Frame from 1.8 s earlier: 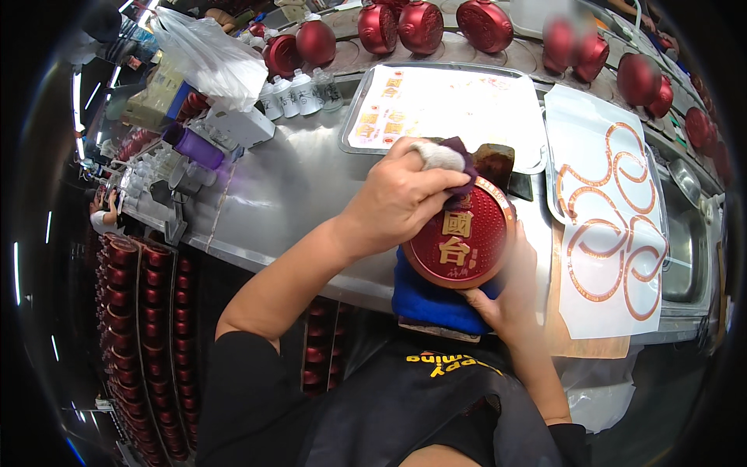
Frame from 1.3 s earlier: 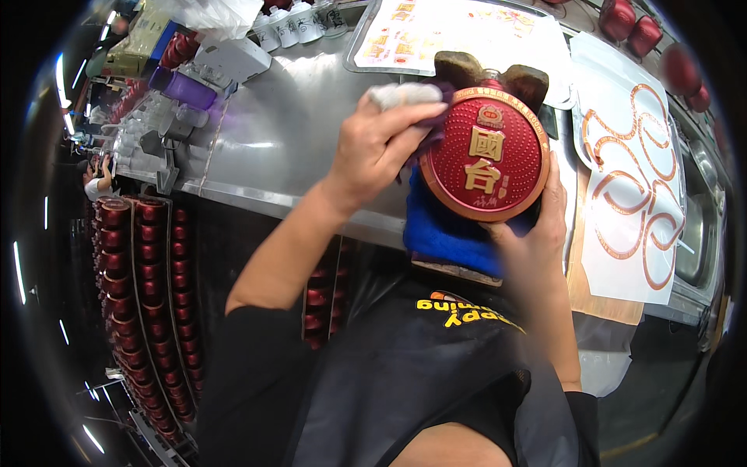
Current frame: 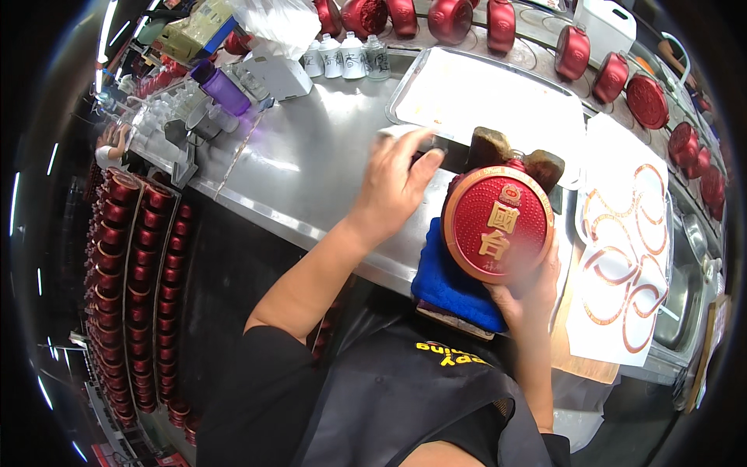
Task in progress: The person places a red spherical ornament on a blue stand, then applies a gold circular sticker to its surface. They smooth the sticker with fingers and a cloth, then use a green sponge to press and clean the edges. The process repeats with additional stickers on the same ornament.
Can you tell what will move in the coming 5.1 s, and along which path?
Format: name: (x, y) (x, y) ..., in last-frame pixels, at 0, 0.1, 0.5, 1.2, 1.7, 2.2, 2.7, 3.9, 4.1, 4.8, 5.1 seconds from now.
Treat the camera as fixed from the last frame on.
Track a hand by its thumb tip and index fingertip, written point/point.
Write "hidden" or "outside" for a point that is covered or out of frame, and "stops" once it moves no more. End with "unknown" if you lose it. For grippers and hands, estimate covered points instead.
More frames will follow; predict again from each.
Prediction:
red round bottle with gold rim: (498, 224) (498, 223) (513, 236) (348, 260) (188, 235) (198, 218) stops
red round embossed bottle: hidden hidden hidden hidden hidden hidden (456, 18) (504, 212) (495, 216) (487, 225) (487, 225)
left hand: (442, 157)/(443, 142) (472, 146)/(481, 155) (516, 201)/(508, 175) (289, 240)/(284, 230) (181, 220)/(179, 223) (191, 205)/(189, 209) (202, 245)/(196, 239) (484, 195)/(482, 165) (478, 194)/(474, 163) (492, 110)/(491, 103) (516, 100)/(515, 92)
right hand: (489, 276)/(550, 226) (490, 278)/(550, 227) (507, 271)/(554, 205) (488, 220)/(485, 149) (404, 248)/(377, 228) (393, 245)/(383, 225) outside (610, 150)/(603, 140) (593, 141)/(580, 125) (596, 107)/(602, 113) (620, 161)/(623, 166)

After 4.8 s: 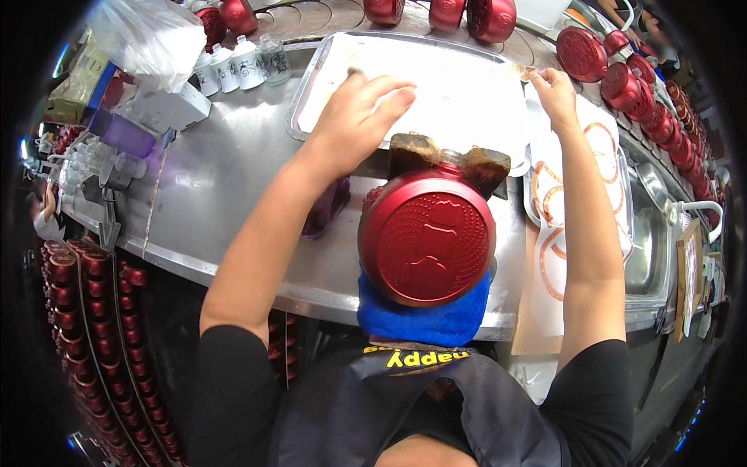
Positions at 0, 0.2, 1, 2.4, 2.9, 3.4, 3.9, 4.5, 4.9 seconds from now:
red round embossed bottle: (427, 237) (427, 237) (439, 232) (437, 238) (445, 237) (440, 237) (437, 240) (444, 237) (446, 237)
gold character sticker: hidden hidden (458, 269) (562, 193) (443, 254) stops
left hand: (412, 102)/(410, 90) (440, 80)/(437, 70) (415, 234)/(393, 179) (407, 230)/(383, 174) (442, 267)/(388, 189) (438, 269)/(389, 190) (429, 248)/(389, 183) (448, 211)/(417, 168) (448, 204)/(415, 167)
right hand: (531, 69)/(539, 75) (562, 120)/(566, 124) (512, 238)/(518, 233) (589, 177)/(604, 182) (456, 206)/(472, 199) (455, 206)/(474, 200) (486, 218)/(502, 177) (474, 230)/(493, 188) (474, 229)/(492, 188)

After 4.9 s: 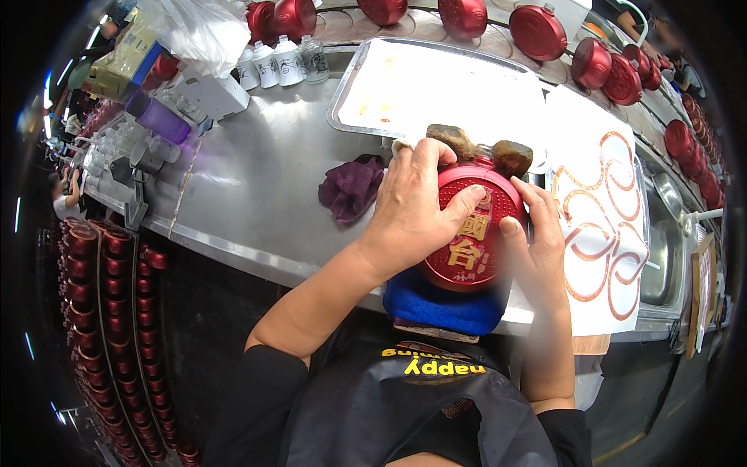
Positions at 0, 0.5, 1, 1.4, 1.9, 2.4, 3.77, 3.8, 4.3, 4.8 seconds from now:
green scraper: hidden hidden hidden (535, 226) (527, 224) (547, 235) (473, 300) (478, 297) (489, 269) (474, 236)
left hand: (476, 193)/(447, 159) (467, 179)/(446, 156) (464, 180)/(446, 155) (474, 188)/(445, 156) (480, 197)/(448, 156) (472, 216)/(433, 151) (438, 305)/(457, 268) (439, 307)/(459, 273) (476, 257)/(492, 196) (444, 295)/(401, 206)
right hand: (499, 219)/(517, 182) (491, 236)/(504, 187) (493, 239)/(490, 197) (536, 207)/(536, 186) (519, 205)/(514, 188) (543, 215)/(546, 194) (494, 311)/(494, 299) (499, 307)/(502, 294) (506, 278)/(511, 266) (473, 237)/(465, 225)

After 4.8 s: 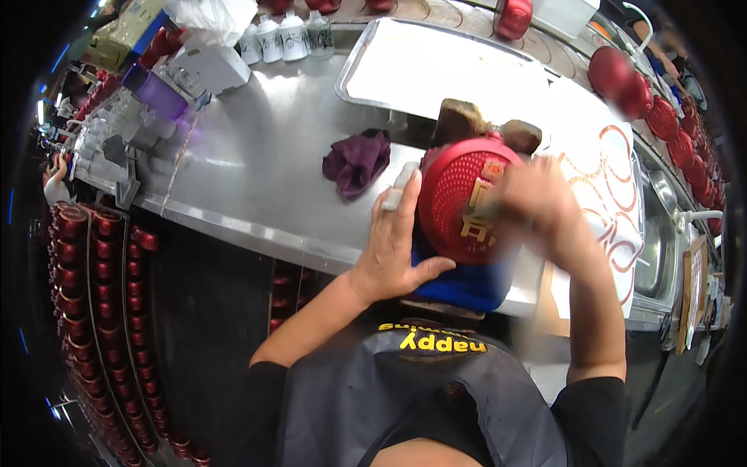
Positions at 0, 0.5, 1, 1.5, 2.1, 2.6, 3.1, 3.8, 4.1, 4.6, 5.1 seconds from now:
green scraper: (487, 208) (456, 303) (582, 245) hidden hidden hidden hidden hidden hidden hidden hidden
gold ring sticker: (616, 154) (616, 154) (616, 154) (616, 154) (623, 154) (622, 155) (622, 155) (700, 240) (691, 284) (694, 249) hidden
left hand: (450, 271)/(411, 178) (453, 268)/(417, 175) (467, 279)/(496, 234) (446, 288)/(456, 254) (436, 276)/(446, 252) (437, 269)/(447, 238) (435, 265)/(446, 241) (524, 191)/(533, 158) (600, 180)/(595, 147) (580, 161)/(573, 153) (699, 225)/(694, 217)
right hand: (485, 209)/(479, 196) (479, 271)/(473, 266) (587, 240)/(590, 219) (614, 136)/(631, 139) (628, 144)/(632, 146) (626, 148)/(630, 151) (630, 144)/(633, 143) (668, 133)/(672, 135) (693, 166)/(691, 166) (693, 212)/(695, 221) (696, 243)/(699, 248)

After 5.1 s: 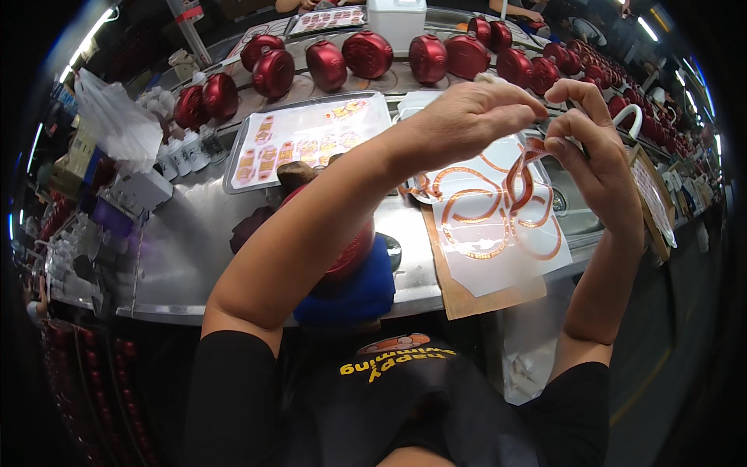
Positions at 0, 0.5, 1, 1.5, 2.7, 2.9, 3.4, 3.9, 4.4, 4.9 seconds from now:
gold ring sticker: (522, 175) (408, 204) (370, 211) (341, 189) (342, 192) (341, 190) (340, 190) (349, 154) (547, 146) (566, 208)
left hand: (525, 119)/(533, 120) (397, 198)/(402, 198) (325, 211)/(327, 217) (299, 195)/(291, 201) (303, 190)/(294, 197) (301, 187)/(294, 192) (302, 187)/(293, 191) (305, 151)/(298, 162) (300, 128)/(304, 133) (227, 202)/(233, 212)
right hand: (548, 139)/(558, 141) (423, 199)/(451, 186) (374, 210)/(391, 205) (345, 186)/(360, 183) (353, 206)/(343, 179) (346, 199)/(334, 170) (341, 189)/(351, 184) (348, 143)/(363, 142) (573, 121)/(568, 128) (572, 197)/(581, 200)

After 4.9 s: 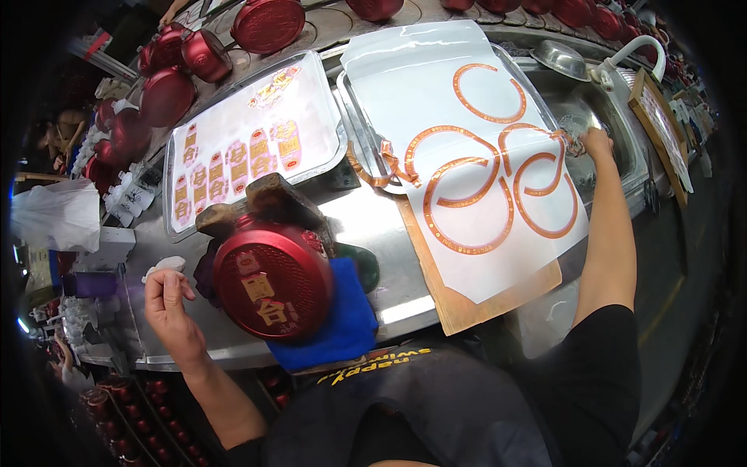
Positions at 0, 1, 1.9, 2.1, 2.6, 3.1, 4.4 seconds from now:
gold ring sticker: (571, 142) (286, 277) (262, 226) (260, 226) (257, 227) (262, 224) (246, 236)
left hand: (167, 272)/(178, 277) (253, 284)/(274, 274) (236, 234)/(230, 242) stops
right hand: (578, 132)/(588, 134) (299, 245)/(341, 228) (284, 225)/(269, 206) (301, 246)/(273, 220) (300, 242)/(268, 215) (302, 247)/(272, 220) (299, 243)/(263, 223)

